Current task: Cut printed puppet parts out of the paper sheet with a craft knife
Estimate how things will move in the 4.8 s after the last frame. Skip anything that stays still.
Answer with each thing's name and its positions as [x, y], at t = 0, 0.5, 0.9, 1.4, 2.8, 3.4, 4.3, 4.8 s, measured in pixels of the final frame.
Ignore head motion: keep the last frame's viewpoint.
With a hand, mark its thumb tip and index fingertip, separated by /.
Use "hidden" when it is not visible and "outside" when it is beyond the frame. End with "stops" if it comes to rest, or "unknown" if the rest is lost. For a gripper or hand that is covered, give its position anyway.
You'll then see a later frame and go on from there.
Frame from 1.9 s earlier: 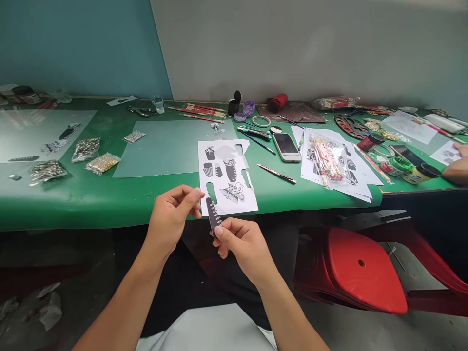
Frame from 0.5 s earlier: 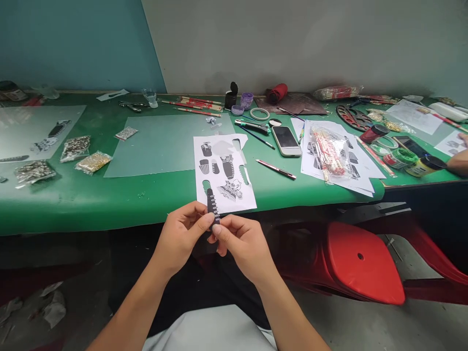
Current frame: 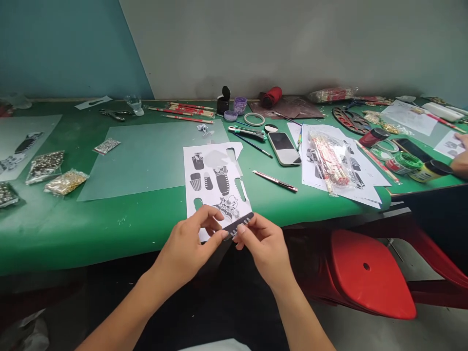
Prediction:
white paper sheet printed with puppet parts, with cut-out holes: [216, 182] [218, 185] [216, 189] [205, 180] [189, 144] [179, 141] stops
small black paper cut-out with white teeth pattern: [238, 226] [261, 194] [254, 185] [251, 187] hidden hidden hidden hidden
left hand: [223, 228]/[221, 222] [211, 240]/[221, 221] [203, 245]/[204, 232] [190, 219]/[186, 208] [199, 185]/[200, 174] [195, 180]/[192, 167] [197, 180]/[191, 166] [193, 175]/[188, 165]
right hand: [235, 225]/[239, 237] [257, 193]/[266, 192] [253, 176]/[257, 173] [246, 181]/[252, 176] [241, 184]/[246, 178] [229, 170]/[237, 166] [226, 157]/[234, 154] [225, 150]/[229, 150]

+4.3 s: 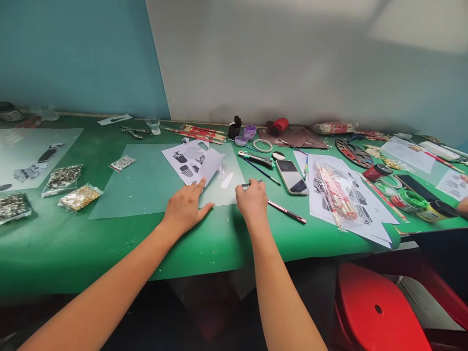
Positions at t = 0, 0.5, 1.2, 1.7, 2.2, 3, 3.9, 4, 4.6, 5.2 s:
white paper sheet printed with puppet parts, with cut-out holes: [193, 162] [192, 162] [193, 163] [193, 164] [193, 164] [187, 163] [195, 165] [199, 166] [188, 151] [201, 185]
left hand: [209, 202]/[204, 188] [206, 197]/[202, 186] [205, 198]/[200, 190] [207, 199]/[202, 191] [204, 197]/[198, 189] [199, 191]/[193, 185] [208, 200]/[205, 192] [211, 202]/[207, 194] [187, 181]/[183, 171] [208, 235]/[208, 231]
right hand: [239, 181]/[245, 179] [238, 175]/[242, 175] [218, 179]/[222, 175] [212, 185]/[211, 186] [236, 186]/[239, 185] [232, 137]/[224, 143] [247, 169]/[241, 173] [248, 171]/[244, 175] [237, 186]/[240, 179] [248, 183]/[242, 182]

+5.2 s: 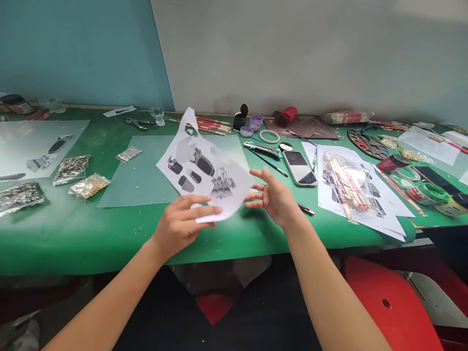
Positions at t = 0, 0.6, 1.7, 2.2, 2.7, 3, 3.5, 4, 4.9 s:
white paper sheet printed with puppet parts, with cut-out holes: [204, 174] [221, 218] [217, 223] stops
slim pen-style craft knife: [301, 207] [301, 207] [301, 207] [301, 207] [301, 207] [301, 207] [301, 207] [301, 207] [289, 206]
left hand: [211, 223]/[212, 220] [202, 272]/[202, 264] [202, 217]/[199, 204] [199, 217]/[198, 203] [198, 217]/[199, 203] [198, 216]/[199, 203] [198, 216]/[200, 202] [198, 215]/[197, 205] [199, 213]/[193, 196]
right hand: [253, 171]/[246, 172] [250, 217]/[242, 204] [291, 177]/[302, 170] [289, 177]/[298, 169] [302, 167]/[305, 167] [301, 169]/[304, 170] [301, 168]/[304, 168] [306, 162]/[309, 161] [268, 196]/[273, 190]

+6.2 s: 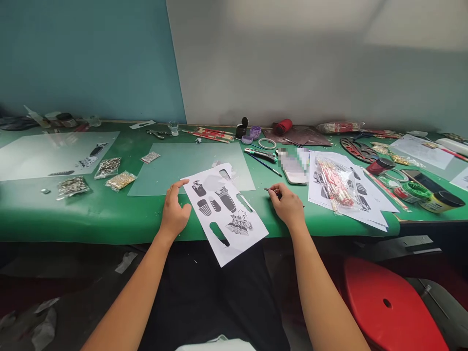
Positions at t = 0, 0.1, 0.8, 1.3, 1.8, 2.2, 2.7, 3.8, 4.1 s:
white paper sheet printed with puppet parts, with cut-out holes: [224, 211] [224, 211] [225, 212] [219, 203] [222, 204] [226, 202] [228, 201] stops
left hand: [193, 192]/[188, 183] [192, 193]/[187, 184] [215, 224]/[216, 211] [220, 220]/[217, 205] [191, 182]/[184, 172] [193, 182]/[189, 176] [189, 188]/[184, 183] [198, 184]/[195, 179] [196, 179]/[193, 177]

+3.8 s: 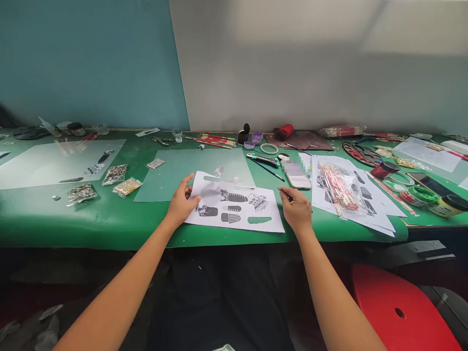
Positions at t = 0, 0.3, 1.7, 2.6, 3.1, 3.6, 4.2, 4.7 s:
white paper sheet printed with puppet parts, with cut-out holes: [234, 204] [236, 206] [238, 211] [236, 209] [235, 208] [235, 209] [232, 189] [225, 191]
slim pen-style craft knife: [291, 198] [290, 200] [218, 196] [218, 195] [228, 193] [233, 181] [253, 173] [239, 181]
left hand: [202, 189]/[199, 185] [201, 185]/[198, 183] [203, 178]/[201, 172] [203, 178]/[200, 172] [202, 176]/[199, 172] [207, 183]/[205, 179] [205, 180]/[200, 175] [203, 179]/[199, 156]
right hand: [276, 193]/[280, 189] [273, 194]/[277, 189] [203, 201]/[205, 192] [204, 199]/[205, 191] [215, 196]/[218, 189] [221, 182]/[226, 176] [248, 172]/[244, 171] [232, 179]/[230, 182]

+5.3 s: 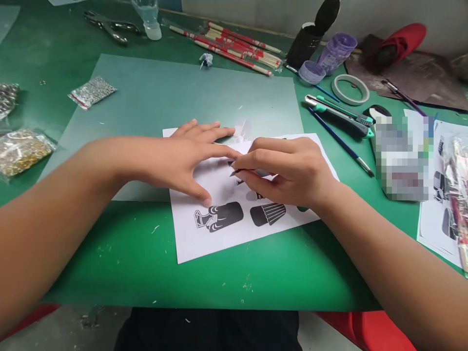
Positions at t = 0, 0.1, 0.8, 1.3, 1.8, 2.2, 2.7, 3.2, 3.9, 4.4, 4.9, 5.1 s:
white paper sheet printed with puppet parts, with cut-out holes: [245, 187] [245, 187] [245, 187] [245, 187] [245, 187] [245, 187] [245, 187] [247, 194] [250, 191] [247, 196] [250, 206] [250, 206]
slim pen-style craft knife: [257, 170] [264, 163] [294, 153] [279, 161] [261, 195] [263, 198] [253, 209] [266, 184] [295, 154] [296, 184] [286, 202] [285, 202]
left hand: [206, 205]/[237, 161] [207, 207]/[236, 164] [202, 207]/[221, 177] [208, 214]/[238, 180] [226, 203]/[245, 160] [213, 210]/[241, 167] [206, 210]/[238, 161] [223, 209]/[240, 161] [236, 157]/[248, 152] [224, 230]/[261, 188] [243, 221]/[261, 183] [242, 219]/[261, 182]
right hand: [243, 168]/[237, 172] [253, 158]/[249, 166] [274, 155]/[277, 165] [263, 166]/[265, 173] [245, 192]/[240, 200] [232, 206]/[229, 215] [237, 199]/[230, 204] [247, 181]/[243, 189] [276, 156]/[274, 161] [277, 184]/[271, 192] [255, 216]/[254, 223] [253, 217]/[253, 224]

